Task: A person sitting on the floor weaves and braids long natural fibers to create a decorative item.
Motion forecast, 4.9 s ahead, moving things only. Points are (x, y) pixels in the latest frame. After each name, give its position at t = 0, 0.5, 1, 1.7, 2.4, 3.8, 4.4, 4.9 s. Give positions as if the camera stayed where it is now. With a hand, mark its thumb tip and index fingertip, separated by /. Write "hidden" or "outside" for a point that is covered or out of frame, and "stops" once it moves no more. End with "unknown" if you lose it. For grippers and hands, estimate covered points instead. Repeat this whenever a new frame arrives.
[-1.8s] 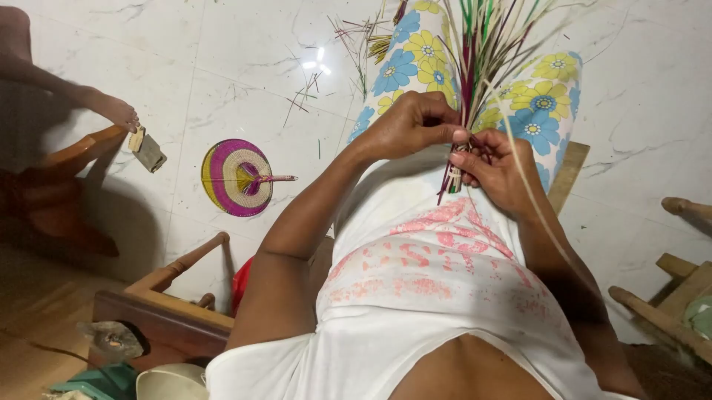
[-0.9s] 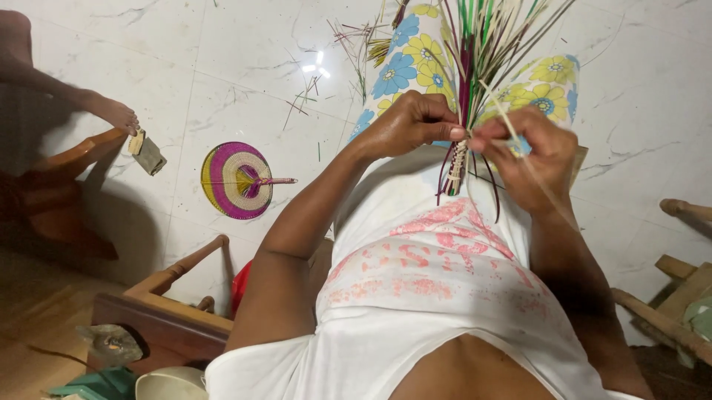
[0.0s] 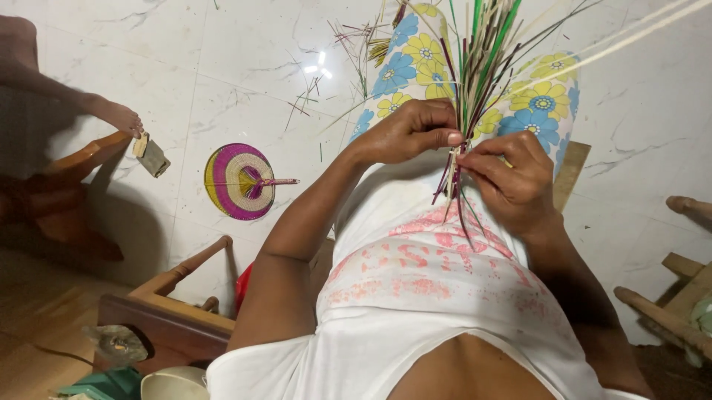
bundle of colored fibers with braided handle: (466, 116) (471, 101) (465, 119) (469, 107) (463, 117) (455, 124) (462, 119) (459, 120)
left hand: (463, 137)/(466, 140) (463, 157)/(469, 144) (464, 145)/(449, 150) (465, 146)/(458, 152) (465, 143)/(453, 150) (450, 152)/(452, 160) (456, 145)/(453, 140) (457, 149)/(457, 147)
right hand: (459, 160)/(462, 160) (463, 106)/(469, 114) (514, 102)/(505, 104) (465, 109)/(489, 101) (445, 188)/(444, 185) (525, 115)/(513, 127) (440, 179)/(449, 176) (457, 173)/(478, 135)

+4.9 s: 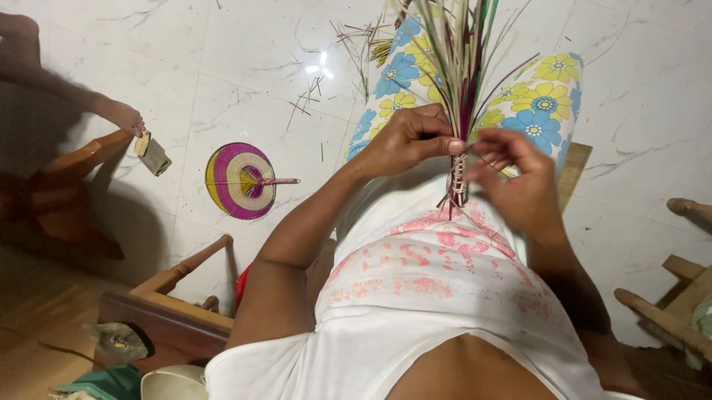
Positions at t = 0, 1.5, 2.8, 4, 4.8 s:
bundle of colored fibers with braided handle: (462, 120) (458, 124) (464, 121) (467, 124) (473, 133)
left hand: (460, 149)/(460, 147) (464, 152)/(445, 155) (463, 146)/(449, 154) (466, 152)/(454, 159) (473, 166)/(459, 167)
right hand: (459, 173)/(481, 135) (449, 193)/(467, 187) (451, 170)/(485, 150) (469, 160)/(471, 163) (455, 186)/(460, 192)

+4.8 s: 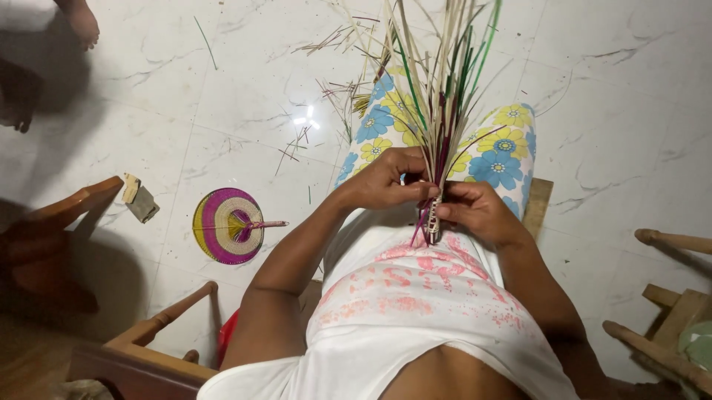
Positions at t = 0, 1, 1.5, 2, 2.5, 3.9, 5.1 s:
bundle of colored fibers with braided handle: (439, 164) (442, 148) (445, 145) (448, 153) (438, 147) (444, 148) (441, 139)
left hand: (441, 191)/(430, 194) (442, 174)/(437, 166) (446, 166)/(436, 168) (444, 186)/(438, 174) (438, 170)/(435, 166) stops
right hand: (429, 210)/(434, 216) (432, 187)/(435, 187) (431, 183)/(438, 185) (403, 206)/(411, 200) (415, 198)/(420, 186) (458, 168)/(468, 172) (433, 154)/(445, 150)

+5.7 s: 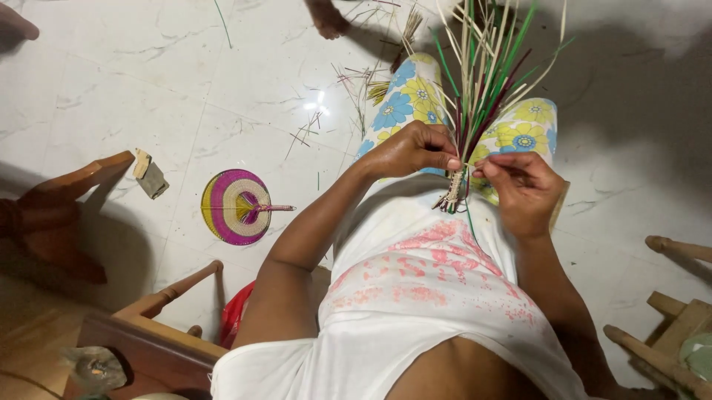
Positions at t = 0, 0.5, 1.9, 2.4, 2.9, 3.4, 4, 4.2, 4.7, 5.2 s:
bundle of colored fibers with braided handle: (466, 142) (469, 145) (461, 150) (478, 136) (458, 115) (429, 113) (452, 123) (446, 121) (445, 118) (461, 124)
left hand: (461, 166)/(463, 163) (467, 168)/(459, 168) (457, 181)/(455, 171) (469, 158)/(470, 153) (460, 127)/(456, 134) (434, 134)/(427, 139) (452, 146)/(438, 146) (448, 139)/(437, 142) (449, 142)/(434, 143) (463, 143)/(450, 147)
right hand: (485, 164)/(493, 161) (449, 197)/(456, 187) (430, 185)/(448, 186) (462, 171)/(453, 169) (449, 194)/(455, 163) (486, 177)/(514, 155) (471, 174)/(491, 149) (469, 176)/(489, 151) (473, 172)/(492, 149) (470, 173)/(486, 149)

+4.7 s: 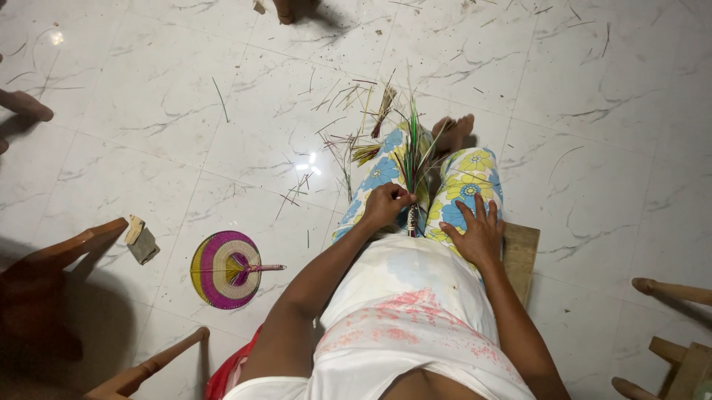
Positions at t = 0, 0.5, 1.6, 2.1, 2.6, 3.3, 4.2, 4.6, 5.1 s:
bundle of colored fibers with braided handle: (412, 178) (425, 182) (426, 183) (431, 172) (459, 196) (461, 189) (468, 197) (462, 201) (442, 206)
left hand: (417, 198)/(405, 200) (428, 199)/(418, 202) (426, 199)/(415, 202) (435, 188)/(429, 189) (457, 222)/(453, 213) (464, 210)/(453, 212) (455, 206)/(458, 210) (455, 217)/(454, 213) (438, 225)/(436, 219)
right hand: (441, 223)/(457, 203) (438, 225)/(451, 203) (435, 223)/(446, 201) (461, 204)/(466, 190) (421, 238)/(431, 213) (457, 218)/(442, 225) (459, 223)/(446, 224) (442, 230)/(435, 226) (461, 201)/(446, 189)

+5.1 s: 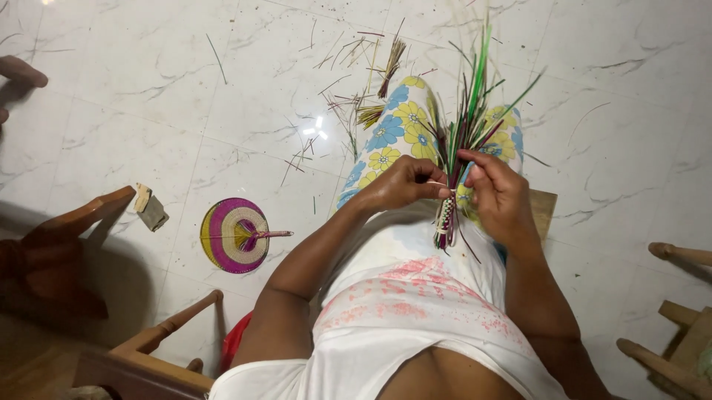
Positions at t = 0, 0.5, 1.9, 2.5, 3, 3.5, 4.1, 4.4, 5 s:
left hand: (450, 195)/(448, 188) (452, 204)/(452, 196) (447, 204)/(448, 196) (446, 197)/(442, 195) (447, 192)/(439, 196) (452, 200)/(442, 197) (452, 201)/(440, 205) (451, 204)/(449, 203) (454, 200)/(451, 197)
right hand: (477, 168)/(461, 155) (452, 188)/(452, 184) (450, 188)/(453, 184) (439, 220)/(438, 217) (448, 212)/(452, 202) (457, 180)/(458, 183) (432, 216)/(448, 214) (432, 220)/(445, 222) (434, 216)/(428, 214)

